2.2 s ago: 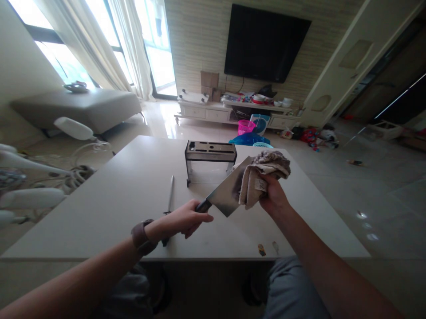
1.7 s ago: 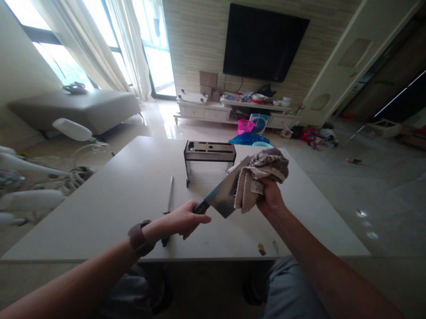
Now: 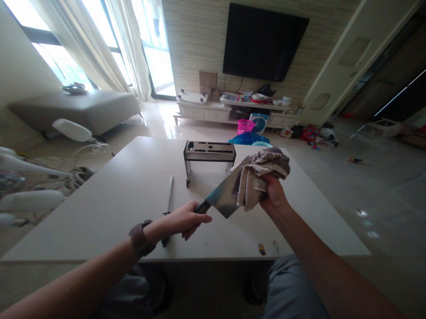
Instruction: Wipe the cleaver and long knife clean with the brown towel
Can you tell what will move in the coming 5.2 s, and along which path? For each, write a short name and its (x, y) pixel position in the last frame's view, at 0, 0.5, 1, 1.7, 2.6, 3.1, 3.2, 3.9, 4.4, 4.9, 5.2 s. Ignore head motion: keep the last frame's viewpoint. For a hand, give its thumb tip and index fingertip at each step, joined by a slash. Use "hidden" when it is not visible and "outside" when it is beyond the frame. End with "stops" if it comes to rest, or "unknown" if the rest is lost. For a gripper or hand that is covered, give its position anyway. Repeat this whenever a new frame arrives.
steel cleaver with black handle: (229, 188) (230, 185) (226, 177) (233, 185) (224, 169) (222, 170) (223, 172) (223, 169) (216, 167) (225, 169) (223, 168)
brown patterned towel: (262, 175) (265, 172) (242, 183) (268, 171) (228, 199) (246, 179) (247, 179) (230, 198) (247, 180) (231, 196) (234, 195)
left hand: (214, 220)/(197, 225) (214, 216)/(197, 223) (215, 216)/(200, 222) (216, 218)/(199, 224) (212, 220)/(205, 220) (210, 217)/(201, 211) (210, 217)/(201, 211) (213, 216)/(203, 214) (209, 211)/(194, 209) (220, 217)/(208, 215) (212, 217)/(202, 213)
right hand: (255, 172)/(256, 168) (261, 167)/(262, 165) (235, 184)/(238, 177) (263, 167)/(265, 165) (219, 200)/(222, 188) (237, 183)/(242, 175) (238, 181)/(245, 174) (221, 200)/(224, 188) (237, 186)/(241, 176) (222, 199)/(225, 187) (225, 201)/(226, 187)

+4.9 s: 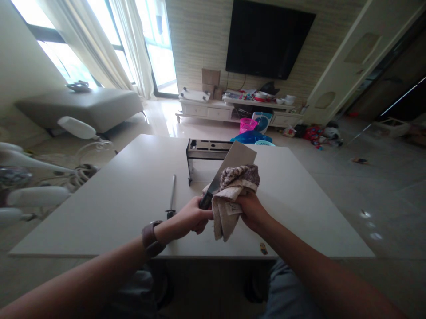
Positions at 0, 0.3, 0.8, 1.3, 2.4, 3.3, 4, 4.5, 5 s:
steel cleaver with black handle: (227, 168) (225, 167) (222, 170) (228, 170) (228, 187) (229, 183) (225, 169) (222, 166) (227, 172)
brown patterned towel: (232, 195) (236, 194) (243, 186) (235, 194) (258, 176) (255, 178) (229, 198) (241, 189) (231, 198)
left hand: (221, 216)/(210, 214) (213, 215)/(203, 211) (211, 213)/(200, 210) (213, 218)/(204, 214) (212, 223)/(201, 216) (215, 221)/(203, 216) (212, 217)/(204, 215) (209, 210)/(197, 207) (212, 218)/(203, 214)
right hand: (224, 198)/(226, 186) (227, 200)/(228, 186) (233, 187)/(236, 179) (228, 193)/(230, 184) (251, 174)/(253, 169) (249, 175)/(250, 171) (219, 199)/(223, 190) (233, 192)/(235, 181) (225, 197)/(227, 187)

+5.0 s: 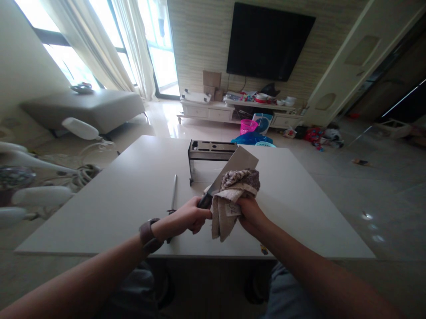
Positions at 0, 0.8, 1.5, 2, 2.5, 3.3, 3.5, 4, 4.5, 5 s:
steel cleaver with black handle: (228, 172) (229, 189) (227, 187) (228, 169) (228, 171) (225, 174) (225, 174) (229, 174) (232, 187) (234, 189)
brown patterned towel: (232, 198) (260, 176) (263, 175) (234, 192) (232, 197) (253, 177) (245, 183) (235, 196) (255, 182) (270, 175)
left hand: (214, 217)/(205, 213) (210, 224)/(200, 217) (208, 219)/(198, 213) (215, 215)/(207, 209) (215, 216)/(205, 213) (208, 211)/(198, 207) (210, 213)/(200, 210) (214, 216)/(202, 214) (215, 225)/(205, 216) (212, 224)/(202, 216)
right hand: (226, 196)/(228, 187) (255, 175)/(256, 170) (256, 173)/(258, 168) (226, 191)/(229, 182) (224, 198)/(226, 188) (244, 183)/(247, 173) (237, 187)/(240, 178) (229, 196)/(231, 187) (251, 180)/(252, 175) (264, 172)/(265, 168)

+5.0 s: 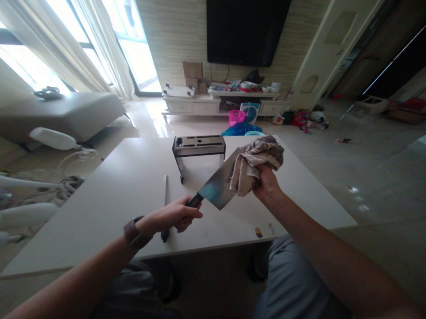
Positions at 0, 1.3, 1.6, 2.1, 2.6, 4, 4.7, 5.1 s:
steel cleaver with black handle: (221, 181) (219, 174) (220, 172) (217, 164) (215, 164) (213, 165) stops
brown patterned towel: (256, 162) (243, 170) (243, 170) (225, 185) (224, 186) (223, 188) stops
left hand: (203, 217)/(193, 211) (208, 211)/(200, 212) (210, 211)/(200, 212) (207, 206)/(196, 212) (206, 207)/(196, 211) stops
right hand: (249, 160)/(251, 156) (238, 167)/(240, 162) (237, 168)/(238, 163) (220, 185)/(221, 177) (218, 185)/(218, 178) (217, 188)/(217, 179) stops

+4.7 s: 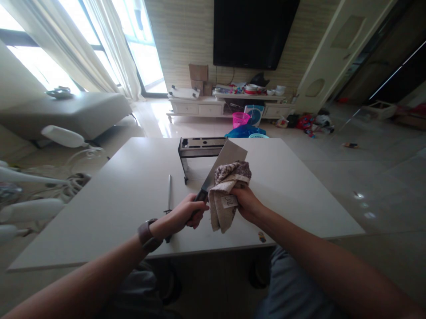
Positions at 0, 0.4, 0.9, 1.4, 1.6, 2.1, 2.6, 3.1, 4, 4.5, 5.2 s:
brown patterned towel: (228, 191) (227, 192) (228, 191) (227, 192) (228, 192) (227, 192) (227, 192) (225, 194) (241, 174) (233, 180) (231, 187)
left hand: (209, 208)/(199, 212) (209, 209)/(200, 210) (208, 208)/(198, 212) (208, 208)/(197, 212) (208, 208)/(196, 213) (208, 208)/(197, 212) (208, 209)/(198, 213) (208, 212)/(198, 216) (203, 198)/(194, 200) (204, 200)/(198, 202) (210, 210)/(201, 210)
right hand: (222, 190)/(222, 182) (221, 190)/(221, 182) (222, 191)/(222, 182) (222, 191)/(221, 183) (222, 191)/(221, 182) (222, 191)/(221, 183) (221, 191)/(221, 183) (217, 195)/(219, 185) (233, 180)/(236, 171) (226, 182)/(228, 174) (226, 187)/(227, 179)

